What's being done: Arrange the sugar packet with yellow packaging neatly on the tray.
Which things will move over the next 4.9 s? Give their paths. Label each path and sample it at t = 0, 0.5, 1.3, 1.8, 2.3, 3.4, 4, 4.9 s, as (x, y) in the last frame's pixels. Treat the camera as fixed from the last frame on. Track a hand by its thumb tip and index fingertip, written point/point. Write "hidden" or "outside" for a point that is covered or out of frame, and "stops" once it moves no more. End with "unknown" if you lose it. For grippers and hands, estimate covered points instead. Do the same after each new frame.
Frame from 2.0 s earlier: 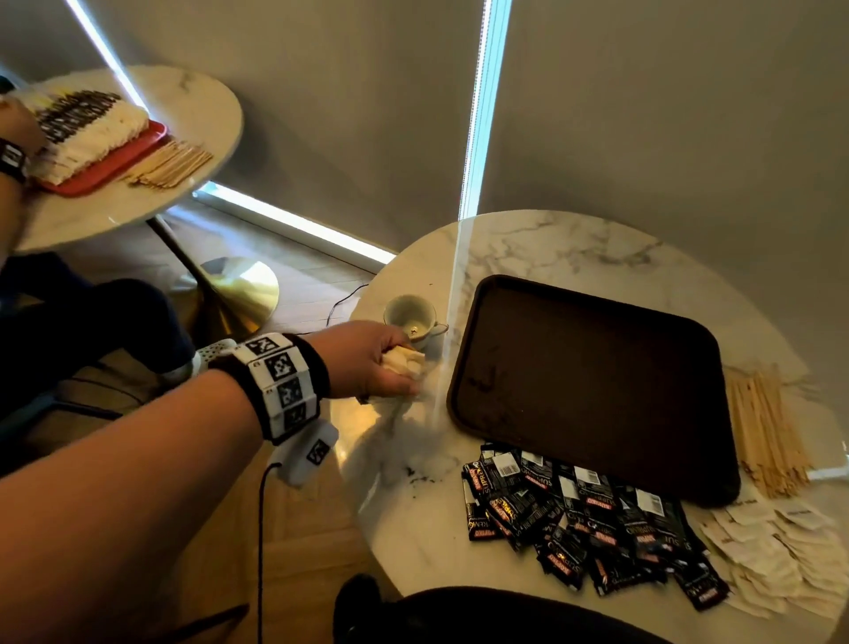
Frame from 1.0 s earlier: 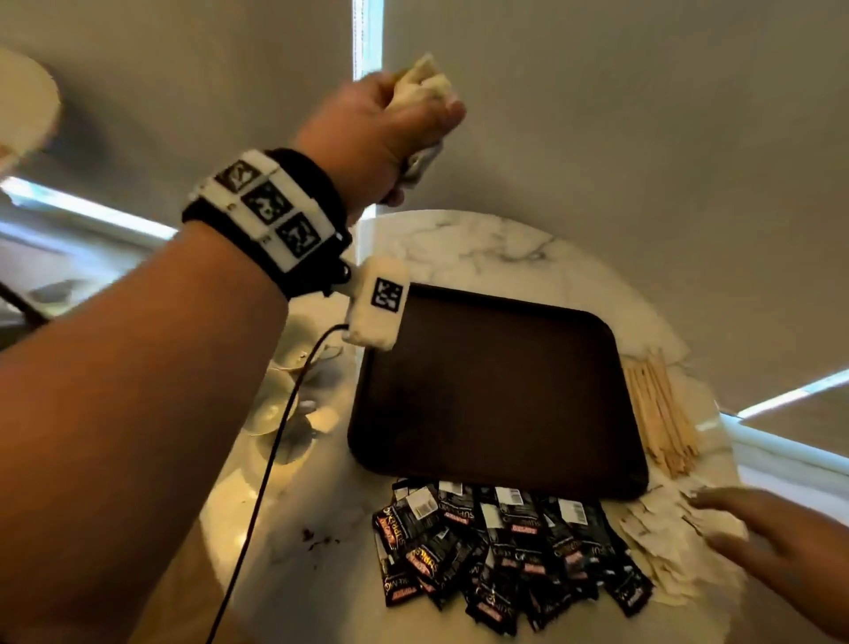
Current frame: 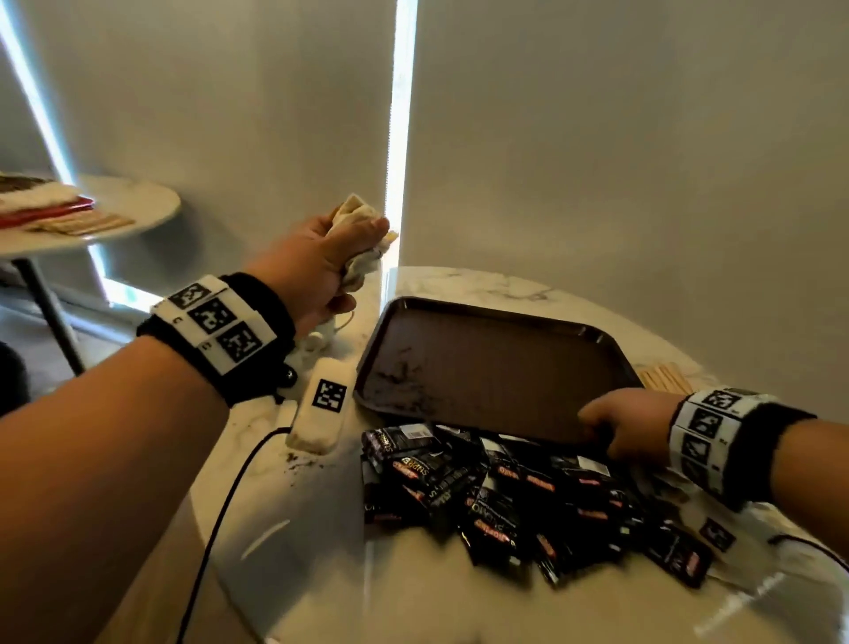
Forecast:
bunch of tea bags: (361, 239) (383, 268) (401, 280) (396, 291) (392, 294) (397, 297) (386, 294) (363, 276)
left hand: (389, 217)/(383, 234) (411, 251)/(396, 256) (400, 245)/(422, 259) (388, 260)/(421, 275) (383, 261)/(415, 277) (402, 271)/(418, 270) (383, 266)/(400, 271) (360, 250)/(373, 257)
right hand: (620, 450)/(606, 446) (635, 462)/(611, 468) (580, 336)/(567, 331) (420, 274)/(418, 267) (422, 274)/(423, 272) (427, 281)/(424, 273) (438, 279)/(437, 263) (437, 298)/(433, 277)

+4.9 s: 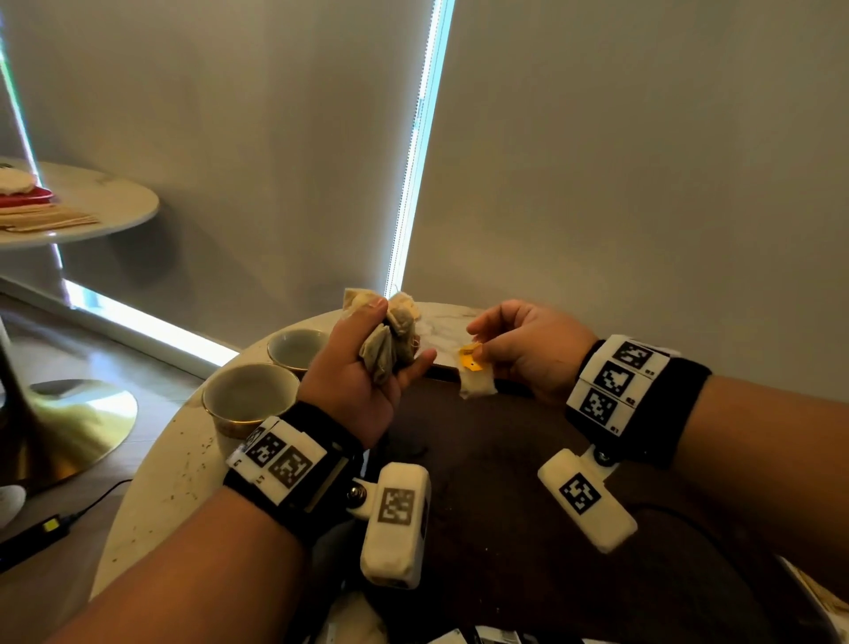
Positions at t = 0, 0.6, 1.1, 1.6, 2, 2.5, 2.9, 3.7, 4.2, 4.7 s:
bunch of tea bags: (385, 332) (364, 322) (369, 325) (370, 326) (373, 326) (373, 327) (379, 331) (382, 339) (383, 345) (371, 334)
tea bag with yellow tag: (475, 372) (429, 389) (426, 404) (417, 396) (431, 391) (437, 387) (438, 395) stops
tea bag with yellow tag: hidden hidden hidden hidden hidden hidden hidden (413, 307) (442, 326) (467, 361)
left hand: (385, 298)/(400, 306) (361, 292)/(376, 296) (369, 294)/(379, 298) (368, 296)/(381, 298) (369, 296)/(378, 298) (370, 296)/(381, 297) (374, 295)/(397, 301) (382, 298)/(404, 302) (383, 304)/(404, 309) (372, 298)/(389, 302)
right hand: (475, 361)/(472, 335) (444, 387)/(433, 371) (446, 378)/(435, 368) (422, 442)/(420, 415) (433, 433)/(444, 416) (438, 424)/(429, 408) (431, 320)/(424, 335) (429, 299)/(427, 302) (449, 317)/(438, 296) (468, 351)/(455, 340)

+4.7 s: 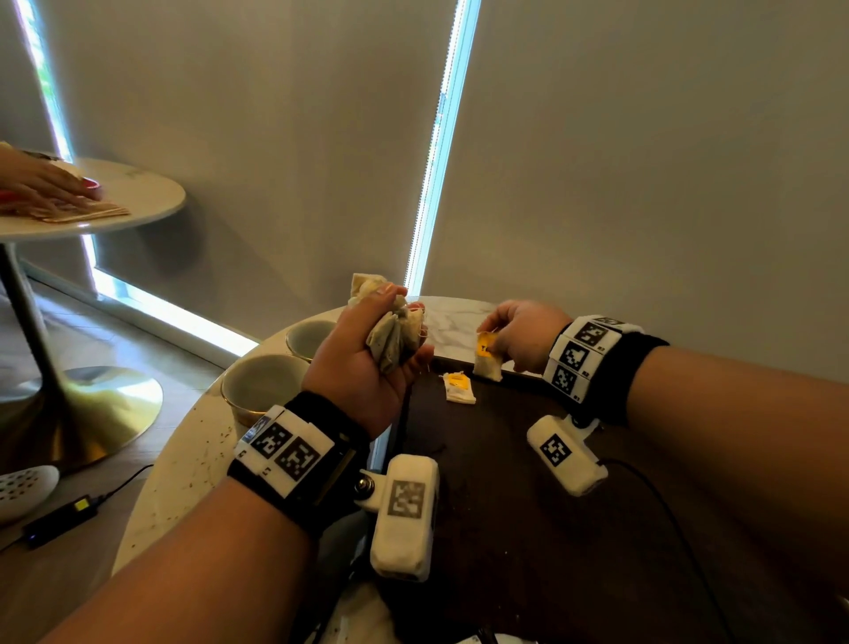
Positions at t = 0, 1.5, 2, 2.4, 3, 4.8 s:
bunch of tea bags: (391, 325) (397, 330) (401, 334) (390, 326) (386, 320) (374, 309)
tea bag with yellow tag: (488, 357) (452, 385) (456, 393) stops
white tea bag: hidden hidden hidden (413, 339) (426, 341) (431, 381)
left hand: (392, 289)/(409, 294) (401, 292)/(416, 300) (395, 292)/(417, 302) (390, 289)/(410, 302) (406, 301)/(411, 299) (395, 293)/(389, 289)
right hand: (489, 346)/(476, 335) (460, 389)/(445, 390) (419, 285)/(435, 296) (404, 342)/(414, 321) (442, 342)/(437, 321) (447, 371)/(430, 364)

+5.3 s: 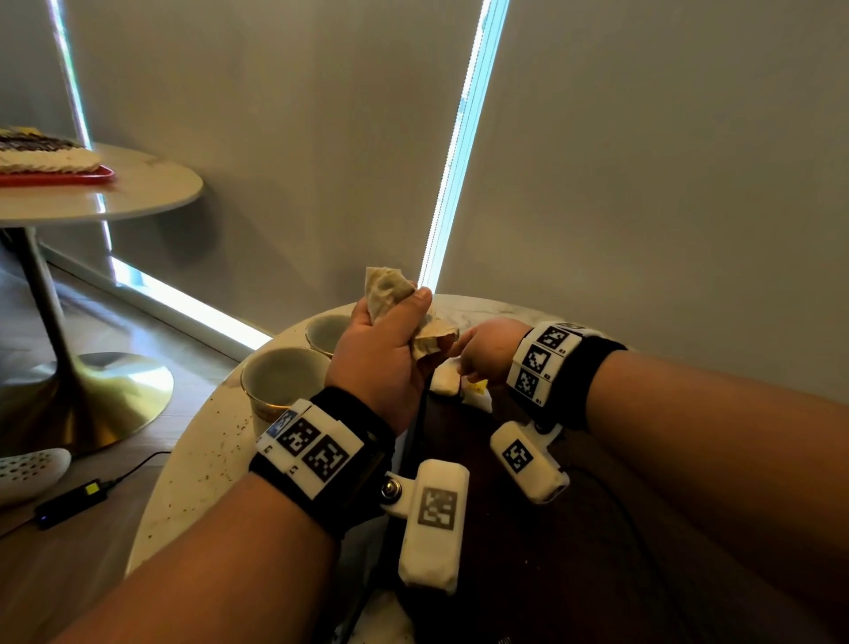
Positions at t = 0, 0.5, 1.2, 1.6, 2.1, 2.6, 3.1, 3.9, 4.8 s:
bunch of tea bags: (398, 303) (401, 306) (403, 310) (405, 312) (405, 308) (403, 308) (393, 300) (399, 303) (418, 324)
white tea bag: hidden hidden (442, 330) (449, 327) (472, 313) (465, 337) (460, 366) (444, 385) (451, 390)
left hand: (425, 291)/(418, 285) (426, 294)/(420, 289) (421, 277)/(415, 288) (425, 275)/(415, 289) (444, 309)/(428, 296) (439, 314)/(424, 295) (419, 281)/(415, 287) (429, 287)/(419, 289) (397, 268)/(429, 294)
right hand: (461, 360)/(452, 356) (456, 386)/(455, 389) (455, 333)/(458, 295) (455, 323)/(450, 324) (476, 305)/(470, 302) (456, 340)/(462, 320) (476, 371)/(456, 350) (455, 374)/(445, 365) (454, 377)/(437, 365)

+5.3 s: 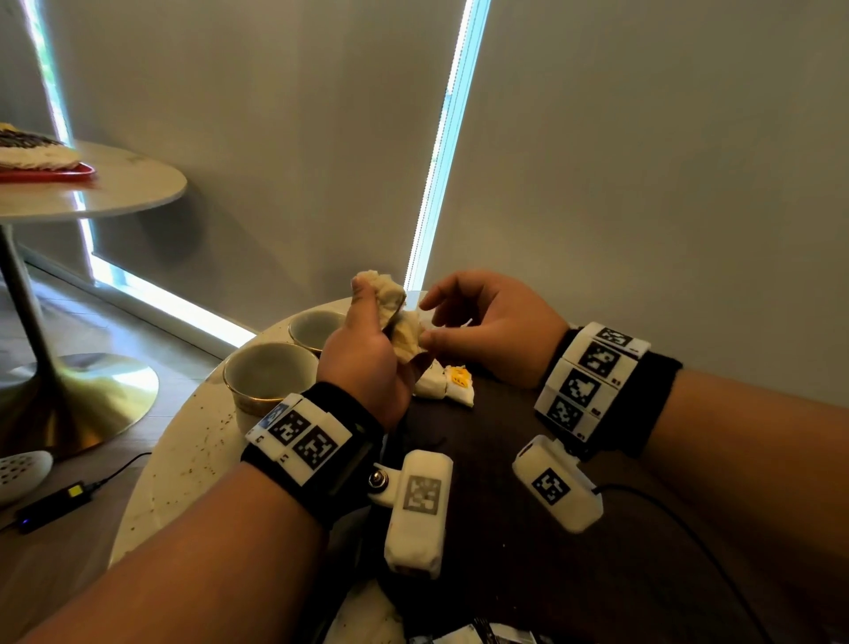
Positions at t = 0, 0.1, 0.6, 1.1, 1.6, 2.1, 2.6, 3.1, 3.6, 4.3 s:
bunch of tea bags: (391, 309) (390, 308) (387, 301) (381, 297) (382, 299) (375, 296) (375, 296) (395, 316) stops
white tea bag: (411, 337) (411, 339) (417, 326) (445, 309) (452, 336) (438, 374) (429, 381) (431, 386) (426, 376) (423, 389)
left hand: (367, 274)/(403, 297) (338, 296)/(390, 311) (371, 274)/(397, 283) (417, 291)/(405, 291) (427, 318)/(408, 294) (418, 304)/(400, 290) (422, 300)/(400, 287) (373, 266)/(395, 281) (368, 265)/(395, 285) (351, 265)/(399, 297)
right hand: (418, 340)/(420, 308) (412, 360)/(407, 312) (427, 324)/(424, 323) (457, 301)/(468, 291) (474, 343)/(455, 334) (453, 374)/(447, 360) (441, 375)/(437, 364) (449, 365)/(439, 362) (443, 402)/(412, 386) (425, 389)/(414, 384)

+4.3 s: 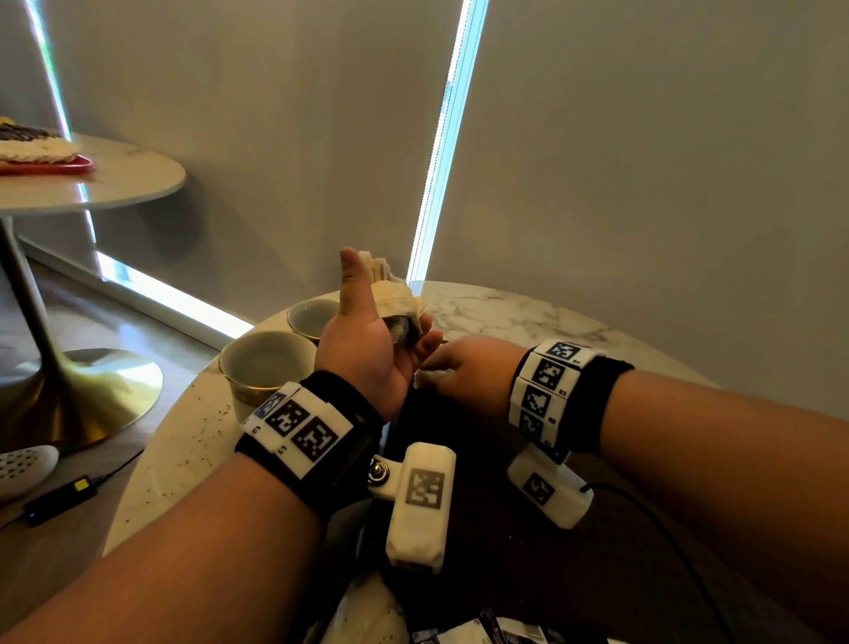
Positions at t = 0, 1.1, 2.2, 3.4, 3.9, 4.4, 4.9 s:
bunch of tea bags: (393, 300) (392, 292) (378, 284) (371, 282) (373, 281) (377, 286) (394, 307)
white tea bag: hidden (403, 309) (435, 308) (436, 363) (430, 370) (428, 363) (434, 376)
left hand: (350, 248)/(400, 283) (370, 266)/(415, 278) (431, 304)/(411, 291) (420, 283)/(399, 282) (420, 278)/(400, 281) (417, 276)/(402, 280) (340, 263)/(414, 287)
right hand: (427, 378)/(417, 374) (387, 342)/(406, 301) (436, 287)/(437, 298) (448, 370)/(446, 350) (442, 363)/(451, 345) (435, 409)/(422, 394) (456, 329)/(436, 323)

